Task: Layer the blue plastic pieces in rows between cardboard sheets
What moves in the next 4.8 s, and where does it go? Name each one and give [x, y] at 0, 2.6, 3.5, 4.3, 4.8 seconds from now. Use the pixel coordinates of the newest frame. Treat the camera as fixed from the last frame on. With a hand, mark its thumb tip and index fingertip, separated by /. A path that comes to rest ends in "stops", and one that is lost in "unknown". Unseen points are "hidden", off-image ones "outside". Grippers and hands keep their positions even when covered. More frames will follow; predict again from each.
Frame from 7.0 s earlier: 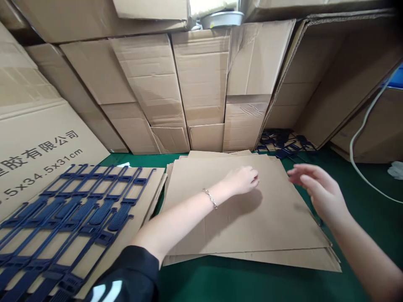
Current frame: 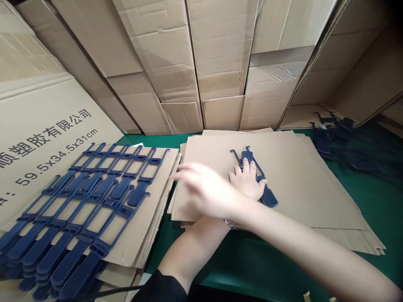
blue plastic piece: [253, 174] [223, 180] [239, 143] [204, 156] hidden
blue plastic piece: hidden [235, 170] [234, 170] [233, 162] [228, 164]
right hand: [194, 184]/[171, 176] [235, 178]/[235, 165] [249, 135]/[244, 138] [225, 187]/[225, 176] [237, 186]/[225, 178]

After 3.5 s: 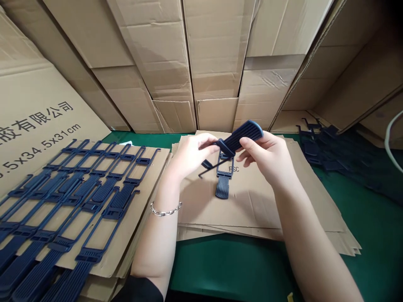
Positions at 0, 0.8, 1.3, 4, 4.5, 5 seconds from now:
blue plastic piece: [229, 148] [195, 158] hidden [188, 155] stops
blue plastic piece: [224, 174] [224, 165] [219, 166] [207, 155] stops
left hand: [218, 148]/[220, 147] [202, 176]/[198, 168] unknown
right hand: [239, 139]/[235, 142] [215, 190]/[216, 178] [227, 189]/[215, 181] [316, 155]/[323, 160] [327, 151]/[337, 153] [338, 121]/[337, 126]

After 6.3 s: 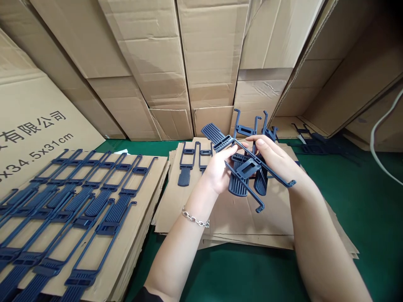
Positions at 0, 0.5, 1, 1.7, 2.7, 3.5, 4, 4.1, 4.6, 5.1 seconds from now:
blue plastic piece: hidden hidden [260, 176] [252, 179] [252, 175] [280, 168] [269, 176] [271, 173] [260, 175] [253, 172]
blue plastic piece: [239, 161] [237, 163] [233, 163] [229, 157] [183, 165] [225, 159] [184, 152] [186, 148] [193, 135] [178, 126]
blue plastic piece: hidden hidden hidden hidden [203, 144] [222, 154] [192, 139] [190, 132] [191, 147] [178, 147]
blue plastic piece: hidden hidden hidden hidden [232, 158] [241, 167] [208, 162] [205, 163] [204, 167] [192, 159]
left hand: [238, 147]/[250, 146] [235, 146]/[248, 144] [232, 146]/[247, 147] [220, 140]/[237, 141] [190, 133]/[201, 150] [221, 144]/[242, 150] [187, 133]/[195, 127] [189, 133]/[196, 126] [189, 134]/[200, 126] [175, 134]/[182, 125]
right hand: [256, 140]/[244, 142] [255, 140]/[240, 136] [261, 141]/[255, 121] [265, 140]/[256, 120] [247, 173]/[238, 163] [274, 165]/[263, 159] [271, 168]/[264, 166] [271, 163]/[262, 159] [264, 169]/[262, 155] [254, 180]/[255, 173]

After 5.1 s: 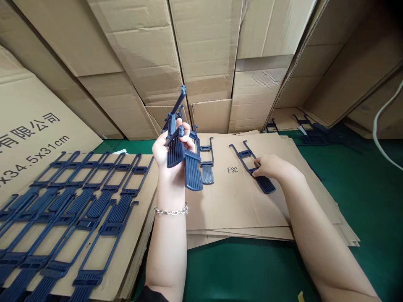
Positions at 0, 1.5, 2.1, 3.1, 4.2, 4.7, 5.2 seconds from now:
blue plastic piece: [254, 166] [223, 160] hidden [225, 161] stops
blue plastic piece: [175, 122] [188, 125] [221, 150] [300, 153] [261, 166] [253, 161] [244, 157]
blue plastic piece: [176, 144] [183, 147] [196, 188] [193, 182] [191, 171] stops
blue plastic piece: [191, 156] [198, 159] [213, 152] [203, 142] [190, 137] [192, 139] [198, 144]
left hand: [172, 130]/[178, 120] [184, 131]/[191, 129] [221, 140]/[220, 156] [211, 130]/[208, 151] [181, 115]/[196, 144] [181, 117]/[198, 146] [205, 136]/[203, 151]
right hand: [255, 174]/[255, 167] [221, 172]/[220, 153] [235, 152]/[231, 128] [300, 150]/[303, 154] [254, 176]/[254, 159] [249, 174]/[248, 164] [246, 169]/[239, 157]

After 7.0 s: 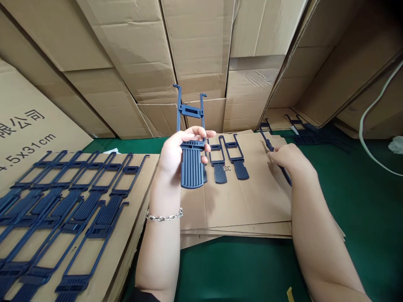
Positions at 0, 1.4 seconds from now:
blue plastic piece: [277, 158] [255, 155]
blue plastic piece: [191, 141] [203, 143]
left hand: [194, 137]/[204, 137] [196, 127]/[213, 132]
right hand: [271, 153]/[271, 157] [250, 159]/[256, 144]

